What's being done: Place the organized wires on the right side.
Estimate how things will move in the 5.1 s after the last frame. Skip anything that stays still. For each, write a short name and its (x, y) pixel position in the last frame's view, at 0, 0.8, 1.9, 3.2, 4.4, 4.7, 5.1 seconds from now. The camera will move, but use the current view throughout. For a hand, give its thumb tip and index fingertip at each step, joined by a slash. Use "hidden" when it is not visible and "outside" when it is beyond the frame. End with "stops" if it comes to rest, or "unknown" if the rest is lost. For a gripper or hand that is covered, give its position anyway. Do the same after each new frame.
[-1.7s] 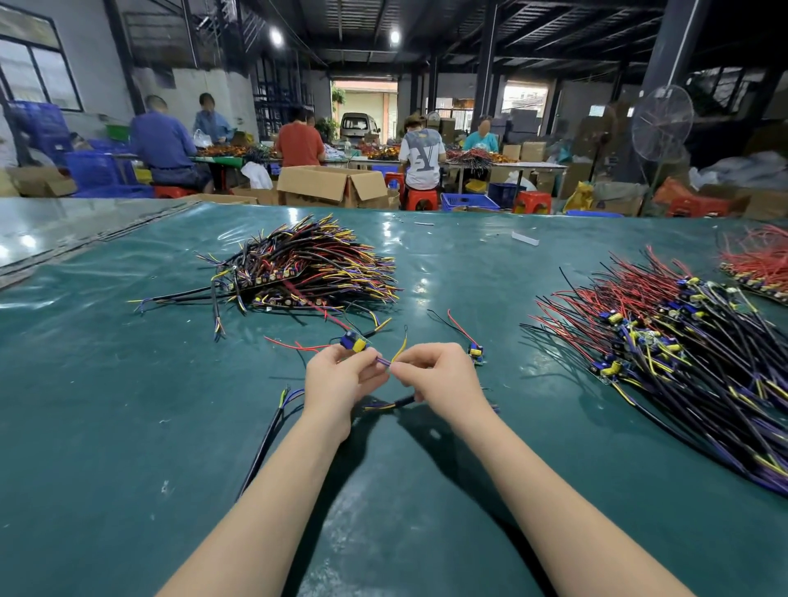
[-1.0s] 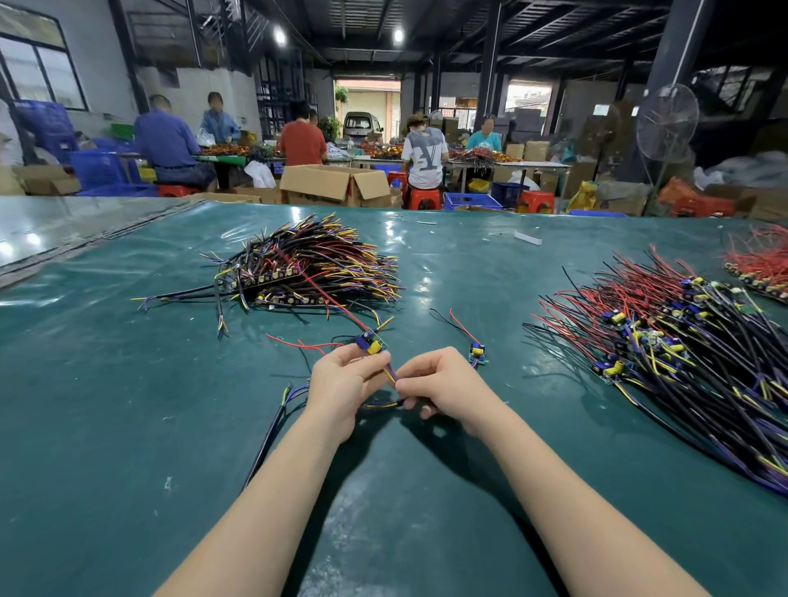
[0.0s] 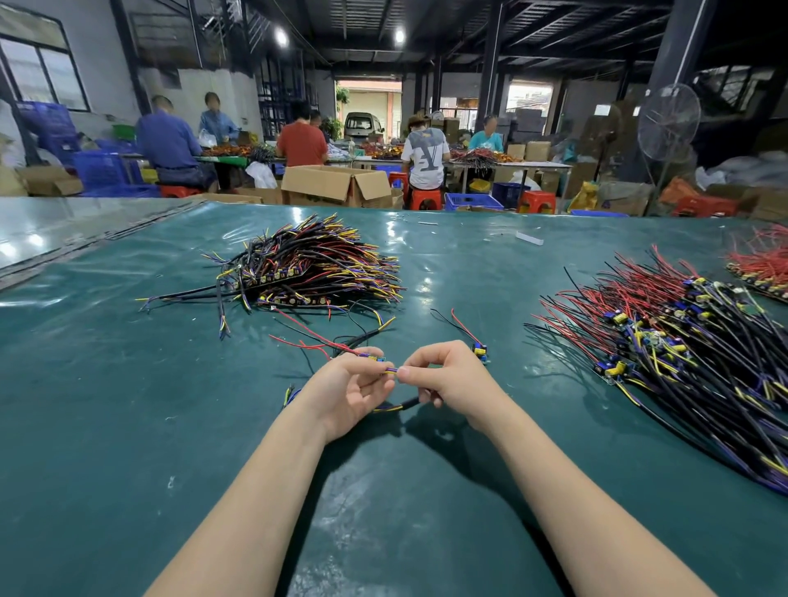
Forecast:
wire harness with small blue-yellow circuit board, black cable and red lead: (379, 364) (379, 348) (382, 356) (393, 336) (332, 324) (329, 315) (327, 326)
left hand: (388, 369)/(382, 355) (392, 345)/(393, 341) (389, 350)/(378, 327) (404, 349)/(416, 354) (347, 325)/(352, 329) (345, 317)/(348, 324) (344, 325)/(344, 333)
right hand: (394, 372)/(400, 380) (392, 367)/(394, 374) (394, 378)/(394, 378) (399, 370)/(402, 370) (375, 365)/(381, 382) (375, 361)/(389, 383) (408, 365)/(420, 382)

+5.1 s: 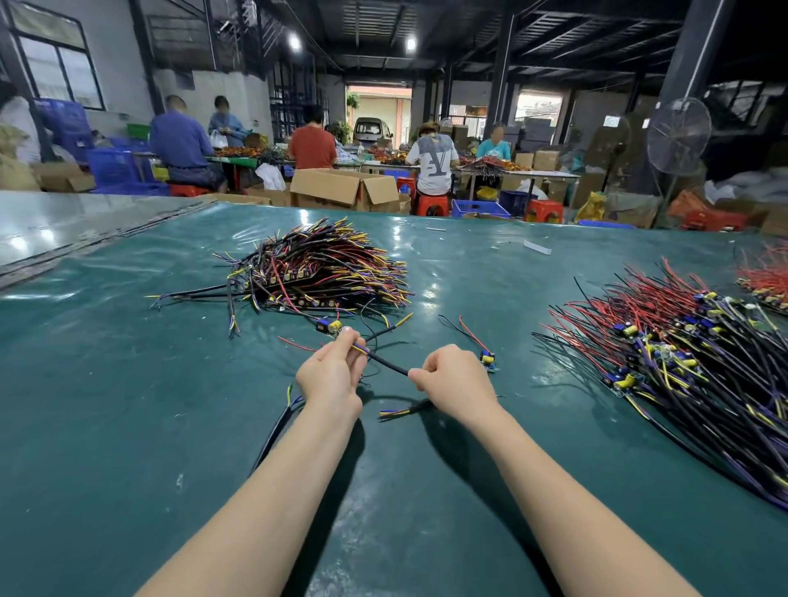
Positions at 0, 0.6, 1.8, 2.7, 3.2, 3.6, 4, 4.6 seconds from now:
wire harness with small blue-yellow circuit board, black cable and red lead: (335, 329) (328, 327) (317, 329) (300, 325) (293, 326) (285, 325) (337, 322) (424, 361)
left hand: (352, 328)/(352, 336) (344, 324)/(352, 338) (337, 324)/(340, 334) (316, 318)/(323, 324) (310, 319)/(317, 326) (301, 320)/(302, 327) (341, 321)/(349, 333) (420, 376)/(432, 385)
right hand: (414, 370)/(426, 388) (429, 373)/(435, 391) (421, 372)/(422, 390) (424, 380)/(437, 389) (411, 389)/(417, 399) (391, 407)/(423, 413) (399, 367)/(400, 396) (432, 342)/(427, 364)

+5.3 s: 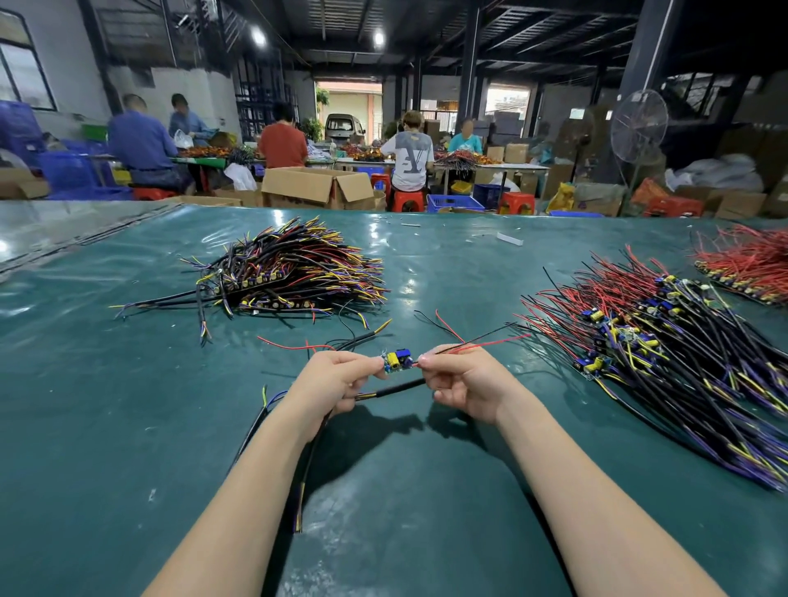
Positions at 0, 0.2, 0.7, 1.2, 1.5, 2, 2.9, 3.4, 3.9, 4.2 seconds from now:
wire harness with small blue-yellow circuit board, black cable and red lead: (394, 362) (392, 371) (378, 366) (381, 367) (394, 371) (412, 377) (421, 391) (326, 322) (325, 323) (345, 329)
left hand: (381, 362)/(385, 381) (379, 369)/(381, 392) (364, 368)/(369, 389) (367, 368)/(371, 391) (381, 387)/(385, 403) (404, 402)/(410, 413) (406, 415)/(412, 430) (346, 332)/(340, 333) (348, 333)/(346, 335) (369, 338)/(367, 340)
right hand: (412, 364)/(420, 363) (414, 385)/(424, 389) (415, 374)/(418, 378) (440, 354)/(453, 366) (480, 321)/(475, 328) (471, 319)/(461, 330) (477, 334)/(488, 336) (363, 378)/(373, 391) (380, 366)/(378, 379) (387, 346)/(390, 368)

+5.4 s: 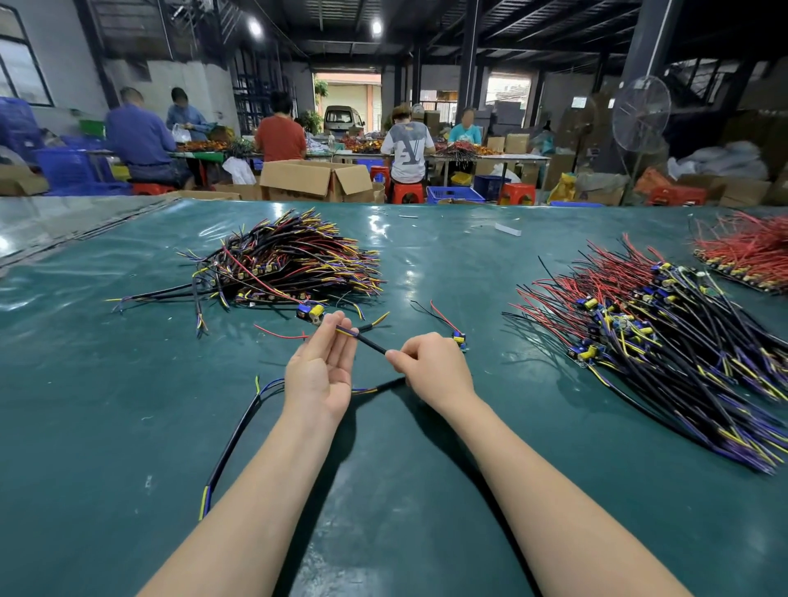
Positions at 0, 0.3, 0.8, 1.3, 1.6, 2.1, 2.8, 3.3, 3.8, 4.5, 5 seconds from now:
wire harness with small blue-yellow circuit board, black cable and red lead: (318, 315) (295, 316) (295, 316) (267, 321) (262, 319) (262, 322) (364, 324) (400, 350) (418, 366) (411, 361) (405, 350)
left hand: (336, 314)/(338, 315) (316, 311)/(320, 312) (314, 313)/(316, 316) (287, 313)/(285, 316) (280, 310)/(286, 314) (273, 312)/(278, 313) (362, 327)/(370, 344) (394, 354)/(402, 378) (400, 377)/(399, 394) (397, 371)/(402, 389) (390, 360)/(398, 374)
right hand: (388, 346)/(398, 370) (396, 351)/(397, 367) (394, 359)/(413, 384) (409, 356)/(409, 365) (393, 368)/(391, 380) (381, 371)/(388, 385) (401, 337)/(391, 359) (407, 335)/(414, 343) (463, 313)/(459, 320) (511, 291)/(445, 322) (419, 328)/(414, 340)

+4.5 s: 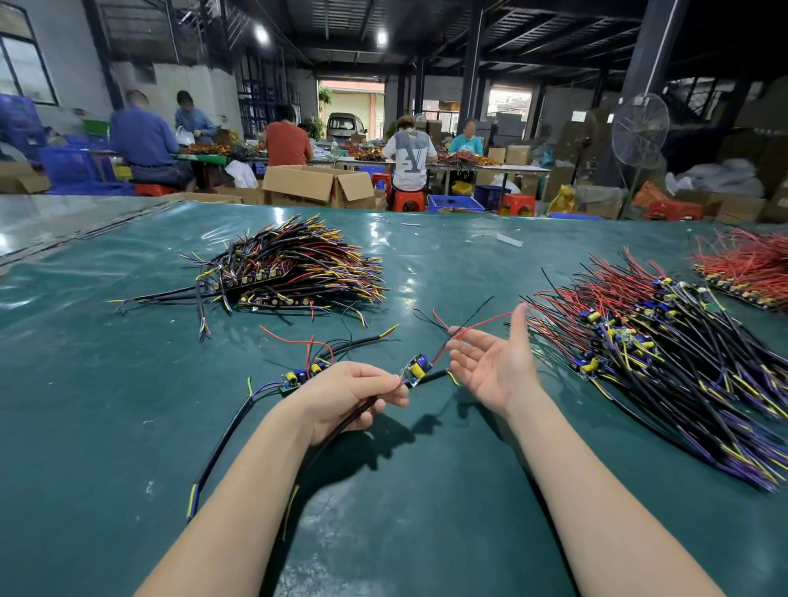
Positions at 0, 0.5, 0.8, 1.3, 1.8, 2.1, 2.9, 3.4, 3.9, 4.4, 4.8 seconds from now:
wire harness with small blue-yellow circuit board, black cable and red lead: (415, 370) (409, 358) (396, 368) (384, 366) (401, 384) (363, 324) (302, 329) (300, 340) (284, 336) (281, 337) (296, 328)
left hand: (401, 379)/(406, 398) (394, 368)/(402, 382) (377, 373)/(380, 388) (363, 377)/(366, 398) (380, 402)/(374, 420) (366, 341)/(373, 344) (322, 315)/(337, 310) (322, 328)/(340, 323) (303, 323)/(320, 317) (295, 322)/(311, 312) (314, 317)/(332, 314)
right hand: (515, 302)/(449, 331) (423, 337)/(418, 349) (413, 362)/(422, 367) (425, 342)/(428, 355) (479, 328)/(477, 335) (495, 313)/(475, 330) (394, 347)/(412, 380) (427, 350)/(438, 373) (454, 328)/(446, 323) (414, 350)/(413, 361) (437, 347)/(440, 357)

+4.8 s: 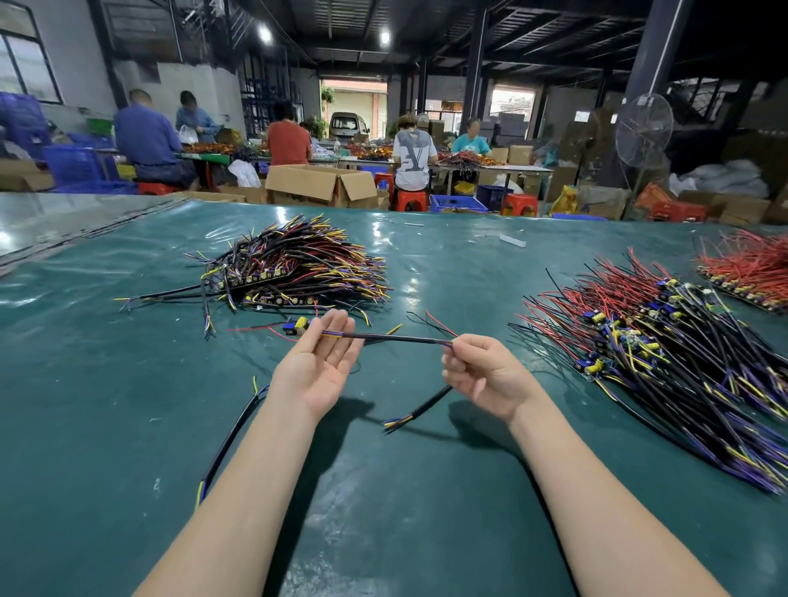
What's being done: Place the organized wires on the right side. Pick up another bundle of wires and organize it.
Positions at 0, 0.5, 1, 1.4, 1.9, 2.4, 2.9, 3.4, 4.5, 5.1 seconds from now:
wire harness with small blue-yellow circuit board, black cable and red lead: (302, 326) (347, 328) (375, 337) (571, 250) hidden hidden hidden hidden hidden hidden
wire harness with small blue-yellow circuit board and stray yellow lead: (446, 389) (446, 389) (446, 389) (446, 389) (474, 351) (485, 343) (422, 367) (412, 375) (412, 381) (395, 405)
left hand: (319, 315)/(337, 313) (372, 324)/(390, 327) (410, 340)/(427, 335) (415, 368)/(421, 361) (430, 390)/(422, 383) (424, 385)/(419, 401) (408, 380)/(410, 366) (409, 379)/(400, 376) (411, 367)/(413, 368) (407, 396)/(399, 395)
right hand: (443, 346)/(446, 356) (453, 293)/(452, 307) (370, 321)/(380, 331) (573, 241)/(579, 251) (523, 323)/(525, 316) (463, 353)/(480, 343) (413, 354)/(422, 362) (406, 372)/(407, 369) (413, 350)/(415, 354) (468, 326)/(467, 324)

